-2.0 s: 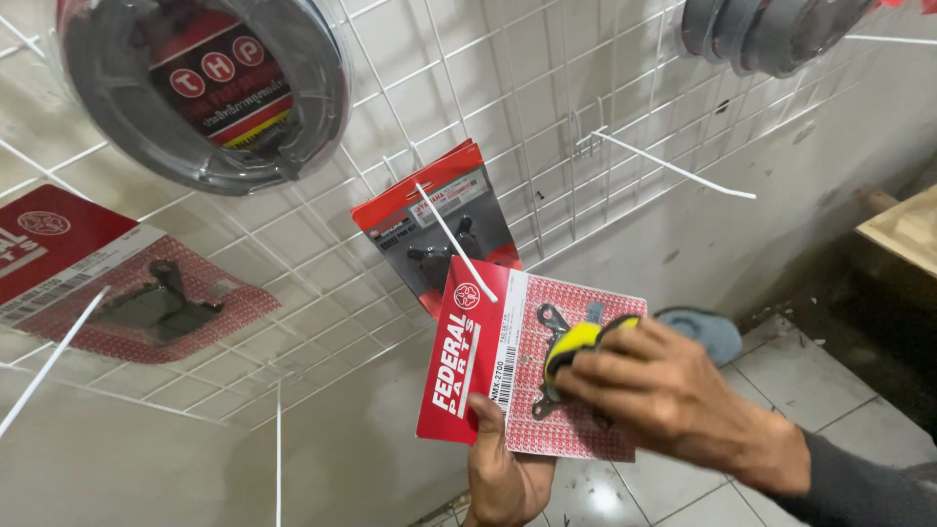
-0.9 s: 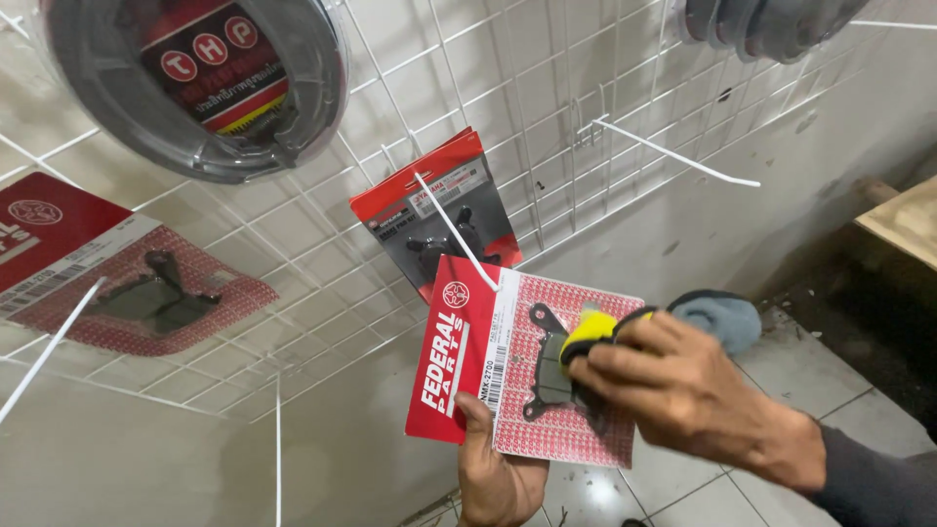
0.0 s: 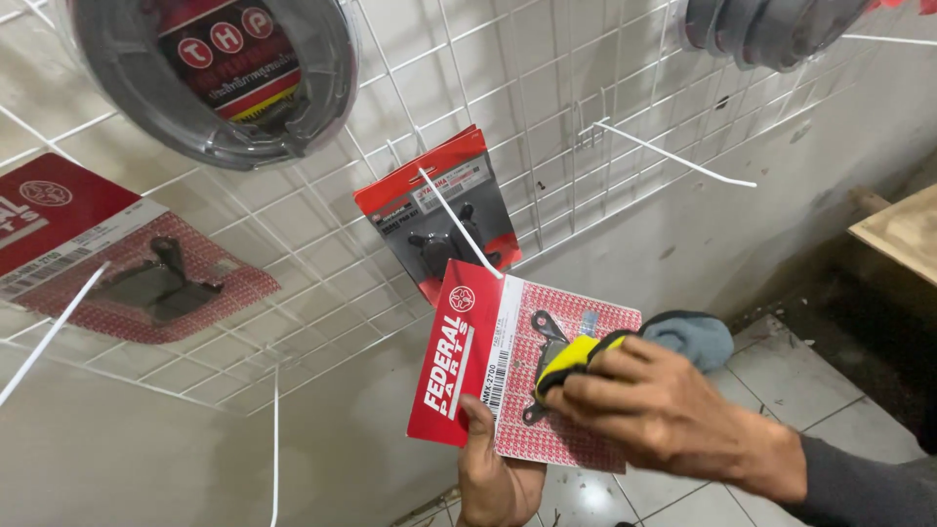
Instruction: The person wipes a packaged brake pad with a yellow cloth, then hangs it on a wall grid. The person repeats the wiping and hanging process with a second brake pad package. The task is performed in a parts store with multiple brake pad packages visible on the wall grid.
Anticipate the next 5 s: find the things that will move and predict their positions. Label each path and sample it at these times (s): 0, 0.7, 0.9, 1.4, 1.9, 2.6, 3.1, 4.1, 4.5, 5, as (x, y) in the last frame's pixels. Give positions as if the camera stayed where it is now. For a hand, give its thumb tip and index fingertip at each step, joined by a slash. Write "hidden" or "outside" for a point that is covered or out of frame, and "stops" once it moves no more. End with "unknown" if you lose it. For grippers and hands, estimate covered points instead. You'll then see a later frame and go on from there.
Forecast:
red Federal Parts brake pad package: (523, 367) (537, 374) (530, 365) (510, 372) (502, 373) (495, 391) (527, 394) (516, 400) (522, 428) (557, 461)
yellow and grey cloth: (615, 357) (601, 333) (594, 369) (616, 379) (619, 405) (648, 402) (548, 417) (608, 426) (663, 344) (599, 335)
left hand: (466, 400)/(516, 348) (494, 406)/(537, 355) (488, 401)/(531, 357) (458, 411)/(492, 354) (446, 428)/(463, 370) (444, 455)/(445, 380) (481, 448)/(497, 399) (461, 420)/(460, 395) (469, 431)/(460, 402) (522, 455)/(526, 432)
right hand: (571, 417)/(552, 399) (563, 394)/(552, 381) (552, 452)/(544, 440) (578, 444)/(564, 426) (604, 442)/(591, 421) (687, 378)/(690, 359) (528, 425)/(513, 382) (610, 422)/(590, 424) (664, 345)/(647, 338) (595, 330)/(582, 315)

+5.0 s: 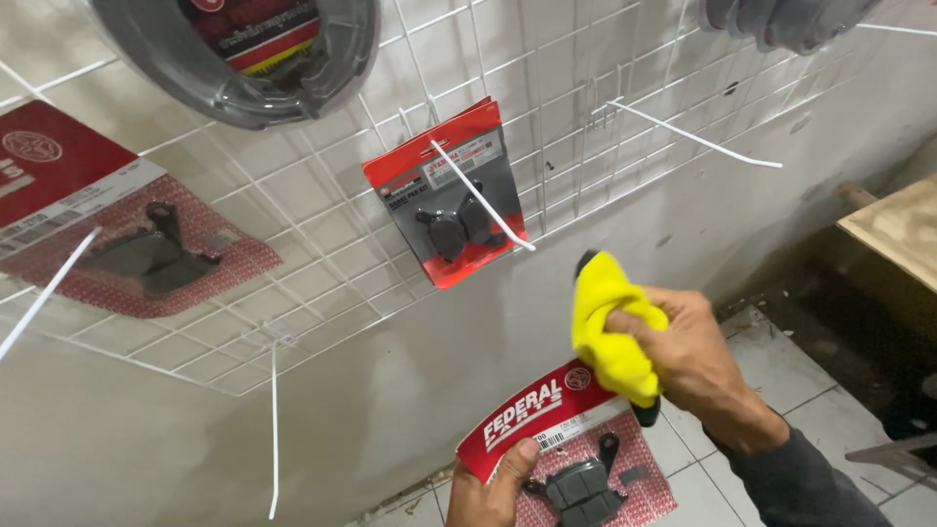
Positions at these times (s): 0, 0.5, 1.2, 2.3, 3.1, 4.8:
red Federal Parts brake pad package: (564, 457) (513, 422) (561, 375) (553, 377) (560, 376) (596, 431)
yellow and grey cloth: (615, 331) (621, 430) (671, 390) (638, 396) (646, 386) (681, 360)
left hand: (529, 449)/(532, 426) (467, 423)/(471, 408) unknown
right hand: (612, 325)/(597, 309) (609, 439)/(590, 424) (658, 393)/(639, 388) (630, 380)/(617, 376) (637, 369)/(623, 363) (658, 368)/(648, 355)

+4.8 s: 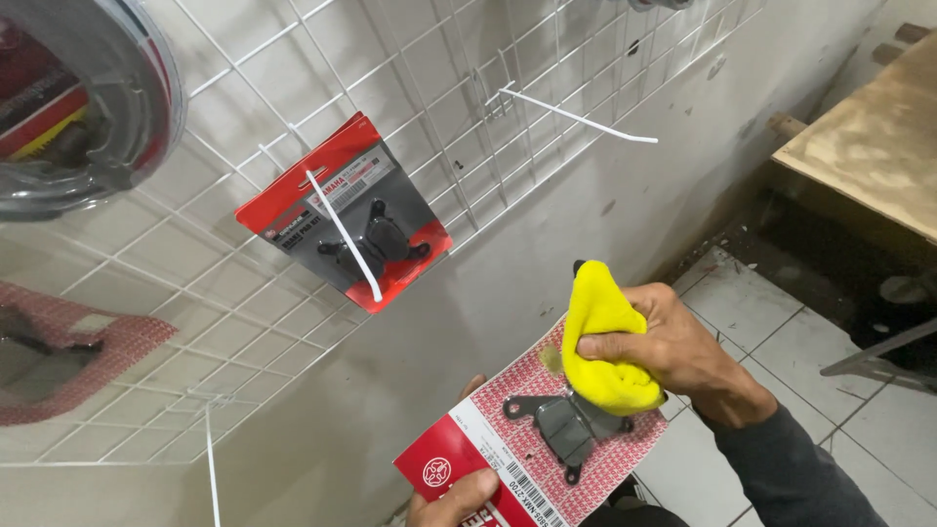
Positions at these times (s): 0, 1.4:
red Federal Parts brake pad package: (539, 432) (491, 383)
yellow and grey cloth: (606, 340) (518, 475)
left hand: (486, 490)/(469, 390) (416, 474)/(436, 373)
right hand: (585, 354)/(577, 340) (498, 493)/(489, 473)

